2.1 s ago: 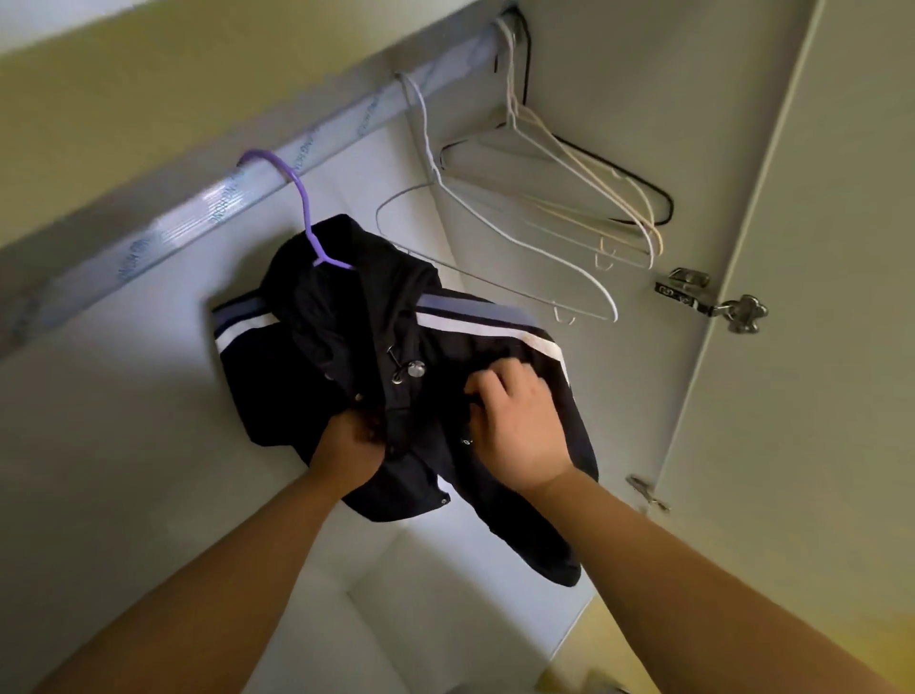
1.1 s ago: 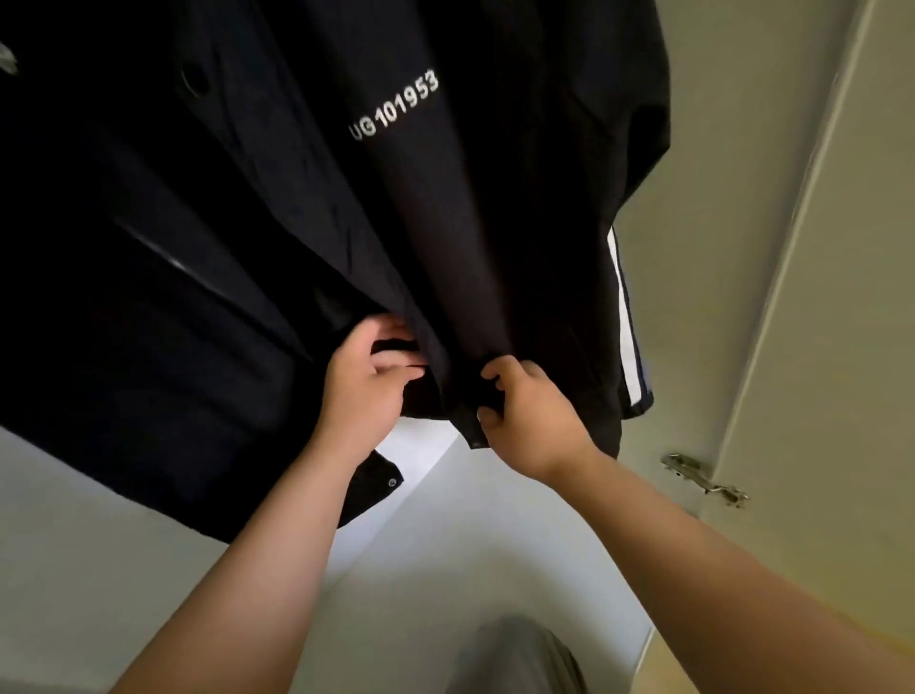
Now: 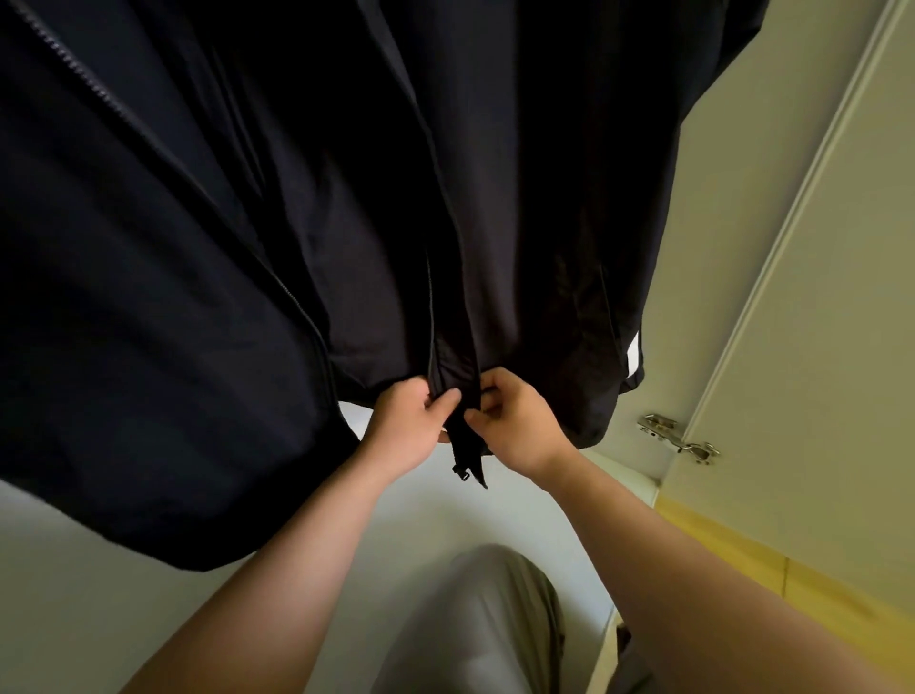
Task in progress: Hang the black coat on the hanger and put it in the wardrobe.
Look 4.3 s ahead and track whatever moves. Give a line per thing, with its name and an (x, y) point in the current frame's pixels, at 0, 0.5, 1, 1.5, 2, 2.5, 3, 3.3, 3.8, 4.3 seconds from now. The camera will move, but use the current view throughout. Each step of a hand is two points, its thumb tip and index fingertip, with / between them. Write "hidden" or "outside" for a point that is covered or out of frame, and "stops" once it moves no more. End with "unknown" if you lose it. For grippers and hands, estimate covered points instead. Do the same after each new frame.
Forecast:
black coat with striped sleeves: (357, 229) (363, 232) (375, 247) (374, 252) (386, 260) (402, 272) (401, 260) (397, 259) (399, 247) (382, 224)
left hand: (453, 391)/(449, 406) (474, 422)/(470, 424) (451, 432)/(458, 443) (330, 488)/(346, 474) (411, 487)/(408, 477) (415, 468)/(415, 475) (421, 463)/(421, 474) (429, 468)/(414, 480) (422, 460)/(414, 474) (413, 460)/(410, 467)
right hand: (470, 413)/(469, 400) (477, 459)/(482, 467) (480, 464)/(466, 470) (469, 486)/(471, 480) (449, 497)/(451, 490) (439, 485)/(446, 478) (440, 484)/(443, 474) (441, 483)/(445, 470) (434, 481)/(438, 472) (431, 468)/(435, 467)

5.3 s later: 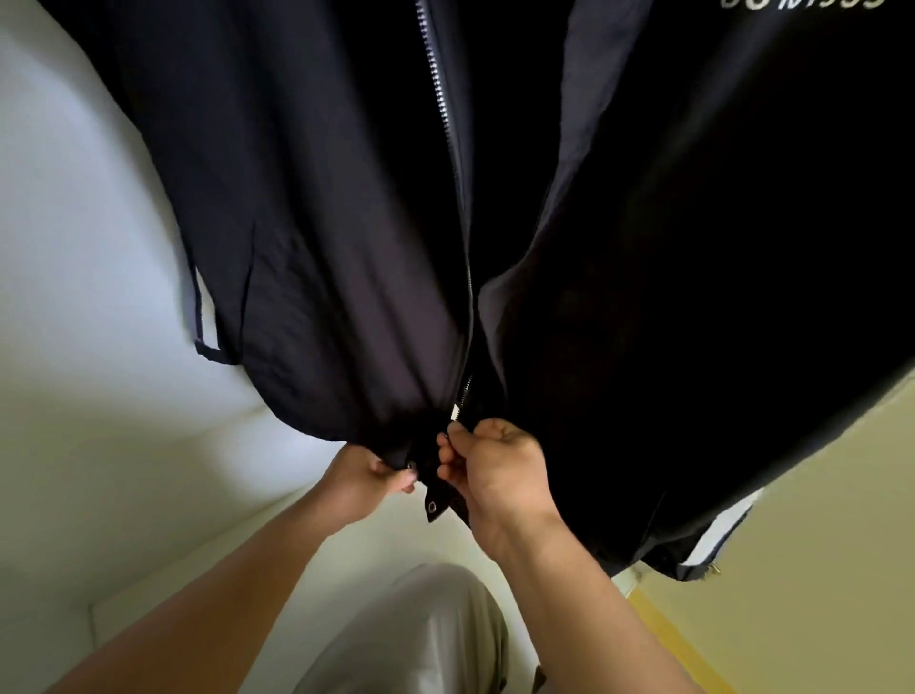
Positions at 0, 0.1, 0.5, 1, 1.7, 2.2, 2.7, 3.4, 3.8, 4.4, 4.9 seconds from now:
black coat with striped sleeves: (500, 243) (496, 245) (502, 254) (509, 214) (538, 134) (583, 82) (646, 30) outside outside outside outside
left hand: (414, 475)/(411, 474) (414, 460)/(410, 481) (430, 452)/(422, 417) (429, 408)/(394, 410) (468, 324)/(448, 323) (502, 269)/(474, 285) (532, 209)/(507, 231) outside/(581, 77) outside outside unknown
right hand: (450, 436)/(463, 442) (443, 429)/(459, 438) (429, 425)/(452, 432) (448, 350)/(480, 361) (479, 283)/(516, 292) (520, 201)/(563, 214) (569, 106)/(642, 125) outside unknown

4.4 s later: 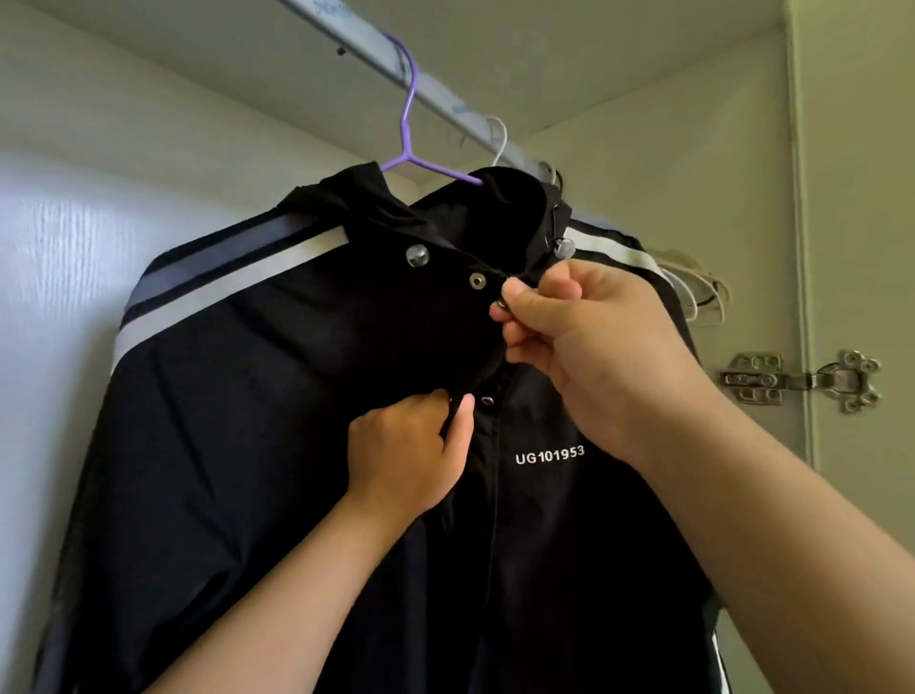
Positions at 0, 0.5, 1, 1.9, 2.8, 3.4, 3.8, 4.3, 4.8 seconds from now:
black coat with striped sleeves: (415, 472) (379, 433) (383, 414) (426, 395) (398, 425) (413, 459) (415, 461) (398, 465) (387, 471)
left hand: (465, 394)/(439, 436) (457, 258)/(458, 231) (414, 249)/(405, 267) (464, 248)/(441, 260) (438, 242)/(443, 262) (364, 411)/(369, 398) (357, 381)/(372, 372) (408, 407)/(406, 419) (402, 437)/(397, 420)
right hand: (502, 286)/(560, 299) (499, 310)/(507, 234) (437, 274)/(434, 254) (431, 237)/(441, 239) (459, 244)/(478, 240) (336, 451)/(433, 423) (403, 418)/(430, 402) (412, 446)/(408, 405) (419, 431)/(403, 426)

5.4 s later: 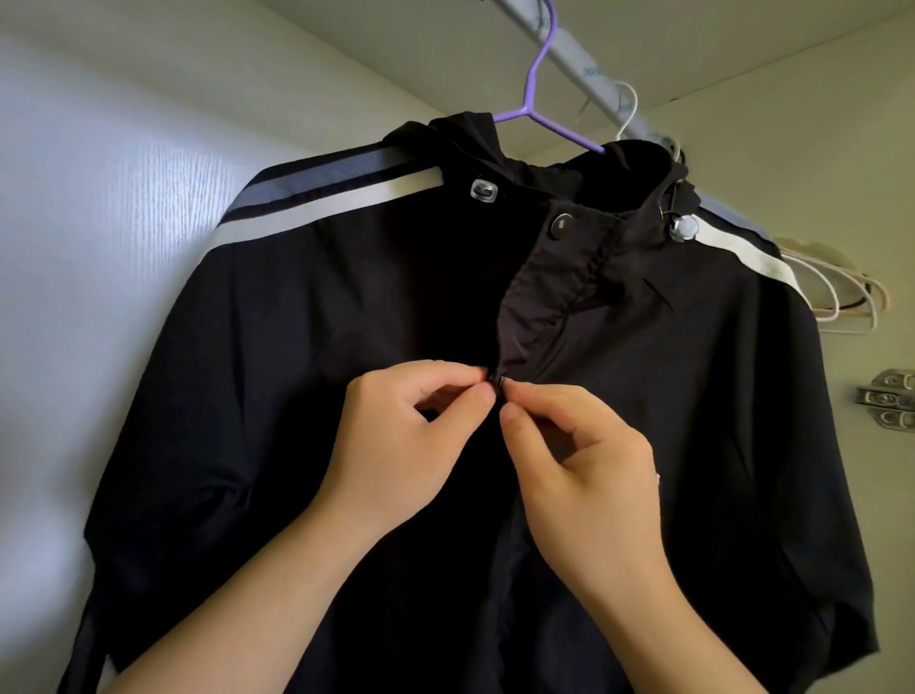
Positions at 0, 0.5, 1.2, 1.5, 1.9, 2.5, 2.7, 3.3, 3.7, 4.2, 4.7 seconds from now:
black coat with striped sleeves: (486, 429) (500, 430) (504, 451) (498, 498) (485, 545) (498, 576) (492, 584) (499, 584) (498, 581) (494, 582) (498, 574)
left hand: (486, 385)/(498, 376) (473, 357)/(468, 398) (462, 515)/(463, 525) outside outside outside outside outside outside outside outside
right hand: (515, 410)/(496, 385) (529, 416)/(506, 382) (515, 574)/(499, 565) outside outside outside outside outside outside outside outside

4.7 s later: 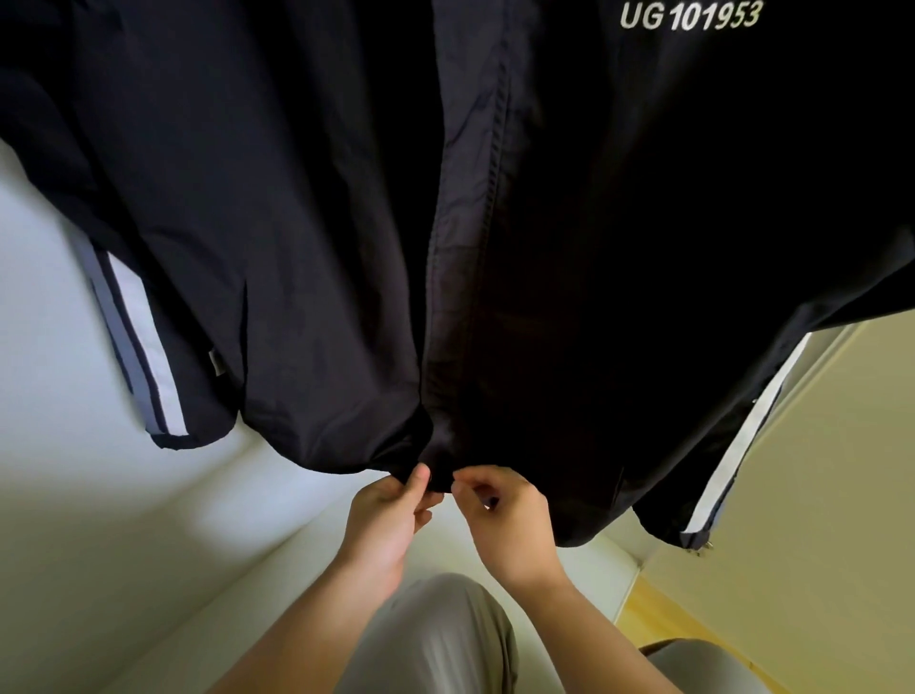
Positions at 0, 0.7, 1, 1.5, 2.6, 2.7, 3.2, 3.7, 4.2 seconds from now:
black coat with striped sleeves: (465, 236) (494, 243) (495, 240) (527, 87) outside outside outside outside outside
left hand: (423, 467)/(438, 477) (423, 495)/(425, 500) (426, 477)/(419, 502) (539, 165)/(538, 169) unknown
right hand: (461, 484)/(452, 478) (459, 476)/(460, 467) (460, 461)/(457, 448) (573, 244)/(581, 214) outside outside outside outside unknown

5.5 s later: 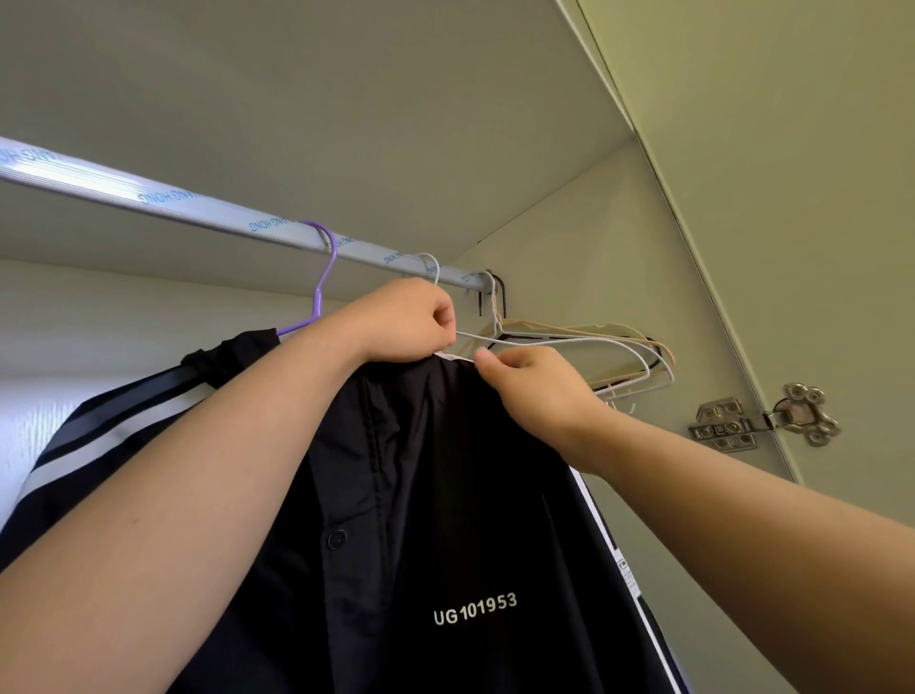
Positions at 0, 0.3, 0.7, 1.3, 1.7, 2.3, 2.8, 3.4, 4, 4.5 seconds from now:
black coat with striped sleeves: (379, 537) (365, 536) (360, 531) (372, 527) (399, 521) (374, 499) (362, 507) (385, 496) (380, 504) (379, 507)
left hand: (443, 331)/(453, 344) (438, 330)/(430, 323) (158, 367)/(167, 382) (112, 481)/(137, 468) (159, 519)/(206, 498) (161, 438)/(174, 429) (124, 419)/(169, 435) (225, 408)/(224, 420) (151, 486)/(151, 474) (164, 475)/(185, 477)
right hand: (481, 353)/(495, 395) (492, 362)/(488, 385) (389, 360)/(407, 317) (285, 399)/(291, 401) (250, 392)/(251, 383) (249, 310)/(256, 329) (289, 330)/(295, 328) (268, 374)/(280, 339) (233, 394)/(245, 410) (214, 390)/(242, 407)

